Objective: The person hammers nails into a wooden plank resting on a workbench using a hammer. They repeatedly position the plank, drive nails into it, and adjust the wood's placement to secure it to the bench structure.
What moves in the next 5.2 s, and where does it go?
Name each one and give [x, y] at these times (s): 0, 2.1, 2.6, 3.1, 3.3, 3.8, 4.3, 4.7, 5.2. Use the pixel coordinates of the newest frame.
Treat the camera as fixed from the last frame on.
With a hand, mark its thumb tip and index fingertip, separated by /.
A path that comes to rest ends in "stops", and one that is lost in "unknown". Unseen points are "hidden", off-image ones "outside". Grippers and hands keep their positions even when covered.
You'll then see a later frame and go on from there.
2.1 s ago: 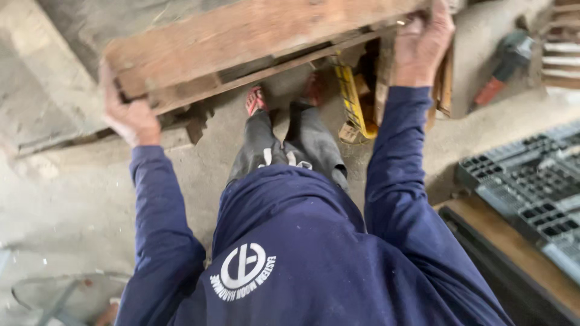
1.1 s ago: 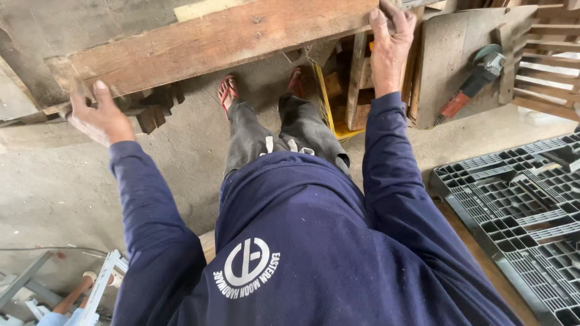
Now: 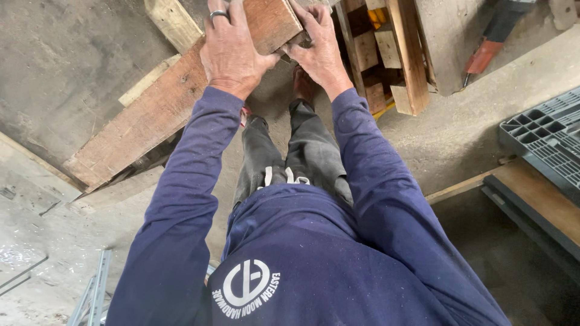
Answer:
claw hammer with black grip: hidden hidden [264, 56] [326, 82] [347, 90] [352, 100] [326, 89] [318, 45] [313, 97]
steel nail: hidden hidden hidden hidden [228, 87] [248, 42] [259, 1] outside [258, 8]
steel nail: hidden hidden hidden hidden [251, 107] [234, 54] outside [220, 1] [225, 5]
left hand: [278, 55]/outside [125, 61]/[131, 62] [164, 40]/[192, 45] [224, 92]/[228, 88] [240, 93]/[237, 90] [248, 45]/[257, 51] [262, 10]/[261, 6] [250, 4]/[247, 3] [263, 12]/[261, 2]

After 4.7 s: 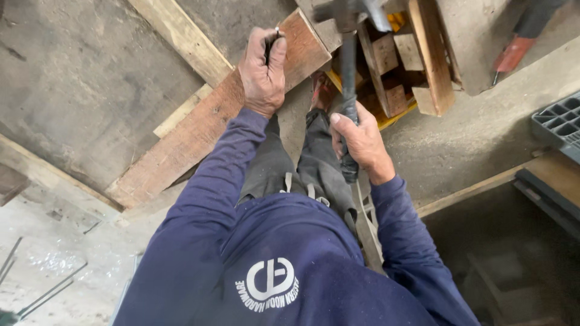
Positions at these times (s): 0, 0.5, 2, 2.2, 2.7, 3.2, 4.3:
claw hammer with black grip: [349, 72] [344, 129] outside [305, 123] [305, 122] [297, 126] [306, 132]
steel nail: [275, 33] [285, 51] hidden hidden hidden hidden [238, 111]
left hand: [282, 41]/[278, 40] [294, 47]/[291, 37] [242, 45]/[246, 41] [241, 43]/[247, 39] [237, 46]/[242, 42] [239, 39]/[244, 38] [256, 85]/[247, 67]
right hand: [335, 117]/[339, 118] [326, 166]/[334, 159] [394, 275]/[364, 225] [329, 136]/[328, 140] [322, 134]/[322, 140] [316, 140]/[318, 144] [313, 152]/[317, 156]

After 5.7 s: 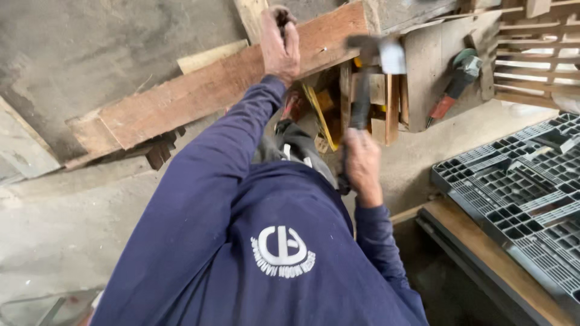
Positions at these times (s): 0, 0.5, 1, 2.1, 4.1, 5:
reddish wooden plank with attached blocks: [234, 77] [234, 77] [234, 77] [226, 73] [209, 90] [217, 94]
claw hammer with black grip: [362, 100] [353, 89] [339, 88] outside hidden hidden
left hand: [286, 14]/[286, 8] [281, 6]/outside [276, 14]/[278, 7] [84, 144]/[67, 139] [128, 143]/[107, 135] unknown
right hand: [354, 122]/[348, 136] [351, 113]/[346, 122] [334, 117]/[334, 126] [228, 93]/[210, 51] [181, 119]/[184, 105] [175, 125]/[181, 111]

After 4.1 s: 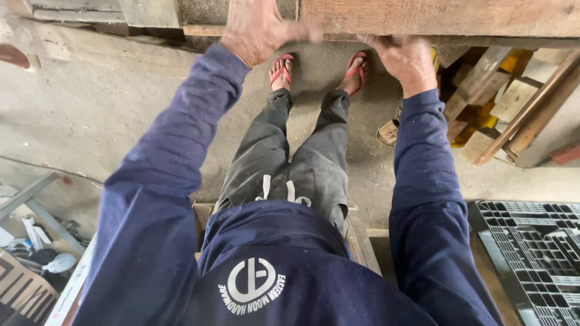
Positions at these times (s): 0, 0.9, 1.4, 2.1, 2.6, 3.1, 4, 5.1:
reddish wooden plank with attached blocks: [453, 16] [450, 30] [453, 35] [437, 4] outside stops
claw hammer with black grip: hidden hidden hidden hidden hidden hidden [469, 77] outside
right hand: [363, 40]/[376, 22] [359, 43]/[374, 29] [362, 44]/[377, 31] [364, 40]/[392, 17] [363, 56]/[393, 36] unknown

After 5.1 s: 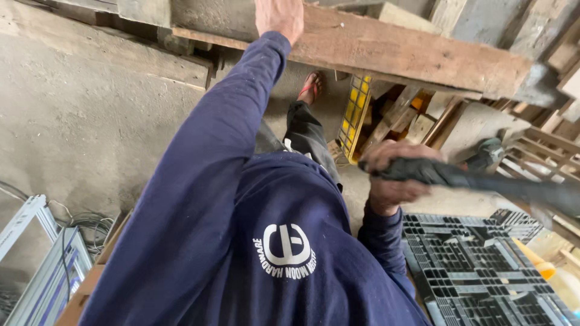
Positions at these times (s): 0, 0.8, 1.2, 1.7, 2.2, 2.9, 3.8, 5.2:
claw hammer with black grip: [507, 186] [373, 75] [351, 85] [376, 52] outside [249, 19] [247, 30] [247, 30]
left hand: outside/[292, 3] outside outside outside [283, 99]/[280, 95] [248, 128]/[234, 115] [281, 223]/[276, 215] [230, 251]/[231, 242]
right hand: [414, 186]/[395, 155] [366, 113]/[361, 119] [356, 121]/[350, 122] [360, 99]/[358, 106] [330, 47]/[321, 19] [245, 89]/[241, 52] [280, 221]/[278, 222] [238, 242]/[236, 240]

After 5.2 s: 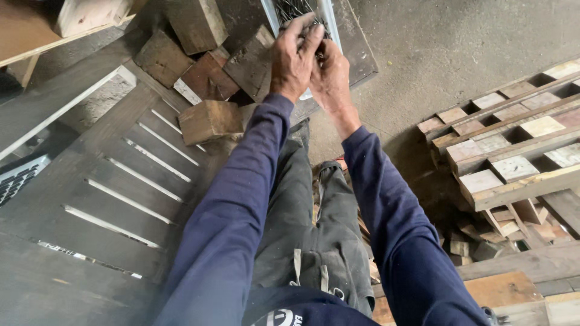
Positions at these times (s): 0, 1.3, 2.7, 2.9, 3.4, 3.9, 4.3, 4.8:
claw hammer with black grip: [491, 318] [491, 318] [491, 318] [491, 318] [491, 318] [491, 318] [494, 319] outside
handful of steel nails: [306, 32] [285, 32] outside outside outside outside outside outside
left hand: [316, 31]/[312, 24] [271, 7]/[280, 10] [563, 315]/outside [546, 307]/[538, 320] outside outside outside/[520, 325] outside
right hand: [306, 52]/[312, 46] [321, 58]/[315, 52] outside outside outside outside outside/[499, 311] outside

